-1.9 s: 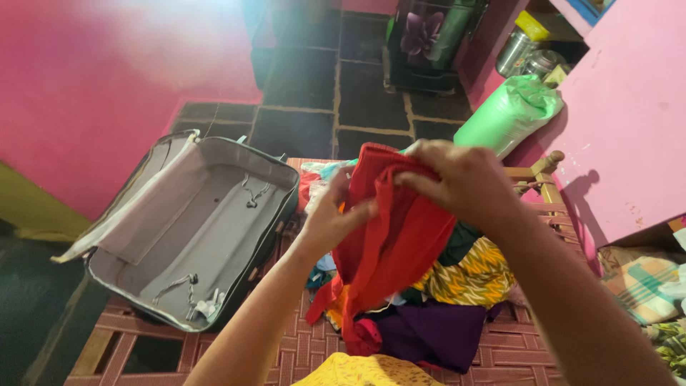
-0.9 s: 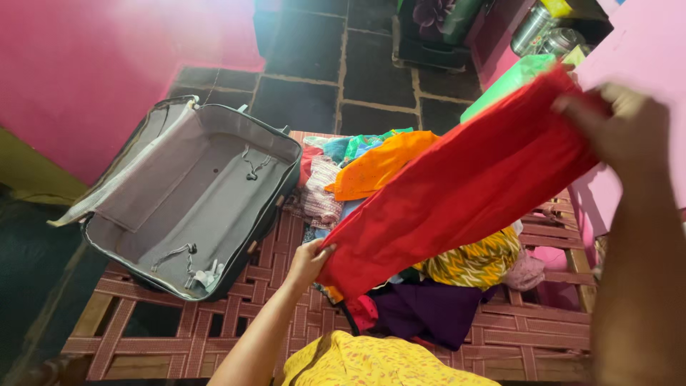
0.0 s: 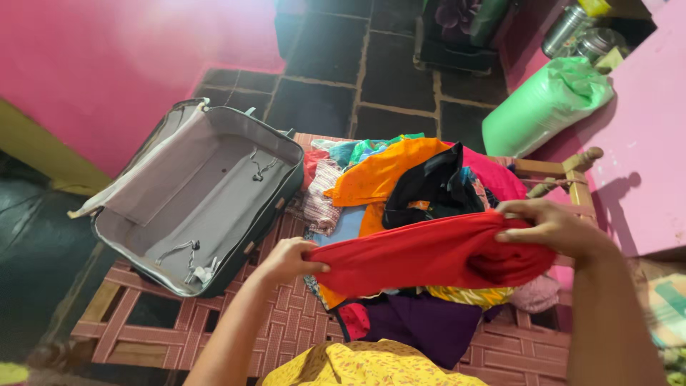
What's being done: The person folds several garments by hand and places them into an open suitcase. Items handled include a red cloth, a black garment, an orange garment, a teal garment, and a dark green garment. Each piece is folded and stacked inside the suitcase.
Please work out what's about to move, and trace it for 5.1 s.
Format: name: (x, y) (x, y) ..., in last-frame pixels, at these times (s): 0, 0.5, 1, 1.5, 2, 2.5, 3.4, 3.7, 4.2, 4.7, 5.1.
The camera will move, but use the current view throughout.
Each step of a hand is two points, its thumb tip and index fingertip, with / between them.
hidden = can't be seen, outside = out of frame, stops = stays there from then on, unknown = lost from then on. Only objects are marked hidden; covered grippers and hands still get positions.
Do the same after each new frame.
red garment: (429, 254) (423, 241) (376, 284) (369, 283) (357, 286) (411, 253) (318, 280) (265, 254) (150, 206) (158, 228) (158, 228)
left hand: (325, 272)/(320, 256) (314, 239)/(318, 235) (367, 242)/(367, 247) (333, 237)/(341, 253) (348, 247)/(358, 257) (305, 279)/(325, 280) (293, 266)/(298, 260) (213, 270)/(226, 268) (137, 258)/(152, 252) (182, 248)/(195, 245) (265, 242)/(277, 242)
right hand: (506, 241)/(499, 220) (517, 224)/(521, 203) (399, 266)/(396, 239) (384, 267)/(380, 244) (353, 282)/(359, 241) (475, 235)/(453, 207) (305, 289)/(296, 251) (259, 242)/(234, 219) (153, 204)/(135, 203) (246, 247)/(238, 237) (383, 195)/(384, 194)

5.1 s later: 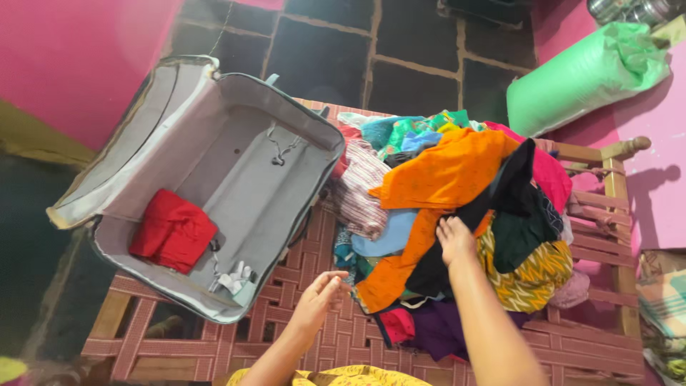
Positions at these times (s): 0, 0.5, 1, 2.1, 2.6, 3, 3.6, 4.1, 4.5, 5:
black garment: (472, 220) (487, 214) (420, 319) (404, 303) (409, 375) (416, 369) (400, 296) (480, 356) (476, 315) (452, 367)
left hand: (335, 281)/(345, 277) (387, 301)/(391, 295) (451, 350)/(478, 329) (421, 326)/(411, 297) outside/(429, 333) (369, 363)/(364, 317) (330, 360)/(336, 335) (386, 308)/(377, 286) (463, 295)/(460, 268) (458, 294)/(471, 268)
right hand: (454, 212)/(449, 206) (476, 212)/(474, 208) (474, 290)/(437, 296) (413, 359)/(408, 309) (444, 362)/(438, 338) (513, 347)/(513, 328) (447, 383)/(452, 370) (606, 378)/(621, 369) (498, 343)/(515, 305) (479, 350)/(501, 288)

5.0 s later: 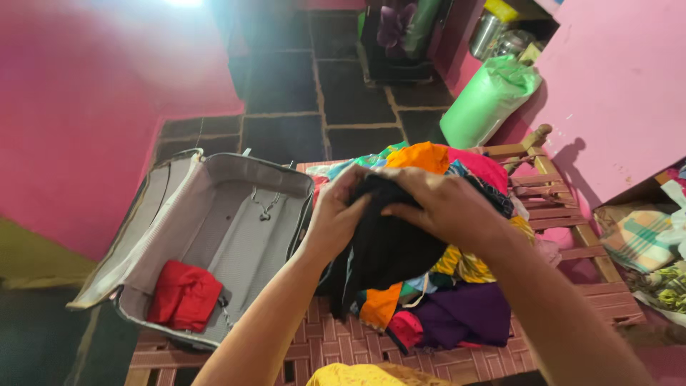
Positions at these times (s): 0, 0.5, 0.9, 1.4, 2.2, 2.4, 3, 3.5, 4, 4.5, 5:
black garment: (384, 241) (436, 192) (482, 160) (505, 147) (486, 186) (490, 186) (539, 161) (490, 262) (501, 212) (536, 153) (515, 160)
left hand: (375, 197)/(377, 178) (367, 264)/(361, 242) (364, 268)/(364, 252) (406, 262)/(408, 253) (417, 266)/(411, 257) (410, 274)/(407, 267) (403, 260)/(401, 261) (472, 237)/(459, 229) (428, 279)/(413, 268) (406, 280)/(400, 270) (396, 266)/(395, 258)
right hand: (385, 211)/(383, 170) (446, 143)/(446, 110) (509, 86)/(519, 53) (542, 80)/(543, 44) (528, 123)/(521, 94) (534, 127)/(523, 97) (610, 61)/(606, 52) (494, 247)/(462, 234) (543, 190)/(522, 171) (589, 125)/(576, 113) (580, 134)/(570, 118)

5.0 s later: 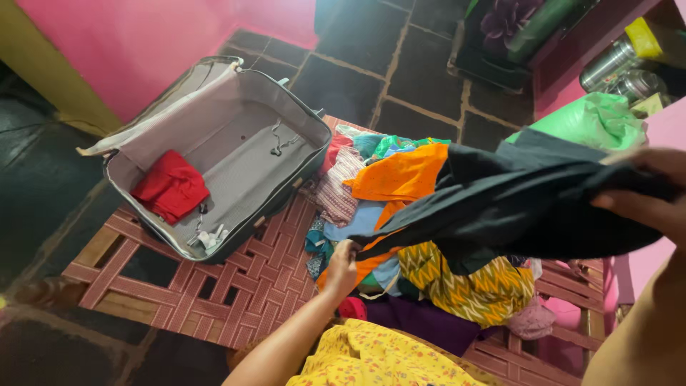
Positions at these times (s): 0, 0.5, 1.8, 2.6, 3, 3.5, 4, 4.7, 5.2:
black garment: (520, 204) (538, 216) (440, 269) (390, 268) (391, 260) (379, 245) (397, 238) (302, 262) (198, 164)
left hand: (357, 252)/(360, 244) (363, 307)/(365, 294) (250, 203)/(255, 195) (377, 232)/(366, 217) (371, 218)/(371, 199) (304, 257)/(299, 252) (285, 256)/(288, 253) (270, 236)/(276, 238) (173, 233)/(179, 229)
right hand: (598, 206)/(598, 183) (624, 182)/(629, 168) (588, 261)/(600, 256) (424, 260)/(437, 213) (439, 249)/(448, 211) (391, 253)/(387, 204) (489, 205)/(483, 186) (282, 247)/(271, 221) (191, 164)/(158, 147)

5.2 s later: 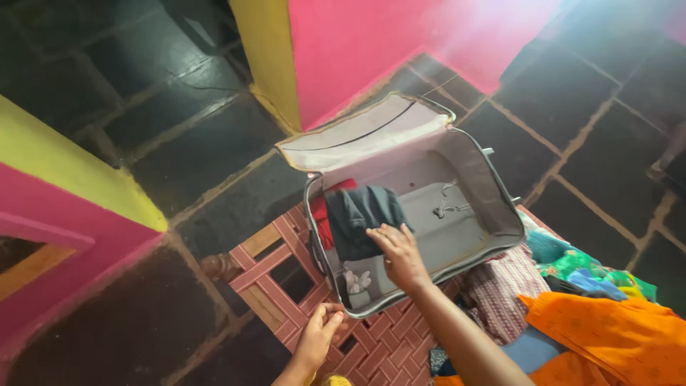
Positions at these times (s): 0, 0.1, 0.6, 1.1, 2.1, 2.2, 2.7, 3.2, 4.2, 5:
black garment: (364, 220) (338, 225) stops
orange patterned garment: (611, 341) (611, 341) (611, 341) (611, 341) (611, 341) (611, 341) outside outside outside outside
left hand: (339, 315)/(342, 308) (339, 313)/(342, 308) (378, 320)/(383, 317) outside/(437, 384) outside outside outside outside outside outside
right hand: (391, 262)/(373, 235) (386, 270)/(370, 244) (446, 361)/(448, 340) outside outside outside outside outside outside outside

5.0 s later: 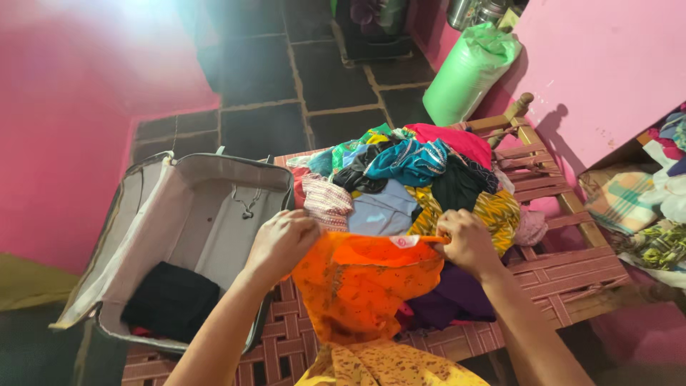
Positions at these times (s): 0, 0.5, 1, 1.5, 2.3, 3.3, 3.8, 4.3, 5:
orange patterned garment: (362, 279) (368, 282) (375, 264) (363, 269) (367, 263) (343, 231) (345, 232) (362, 236) (355, 250)
left hand: (322, 228)/(316, 228) (321, 217)/(316, 212) (293, 212)/(289, 209) (270, 205)/(269, 201) (341, 198)/(333, 198) (314, 166)/(312, 159) (334, 173)/(330, 164) (398, 218)/(386, 201) (362, 238)/(360, 218)
right hand: (427, 245)/(442, 238) (444, 284)/(435, 271) (476, 227)/(473, 217) (457, 256)/(455, 239) (393, 208)/(396, 204) (414, 268)/(419, 241) (353, 278)/(352, 256) (364, 260)/(365, 255) (392, 260)/(374, 261)

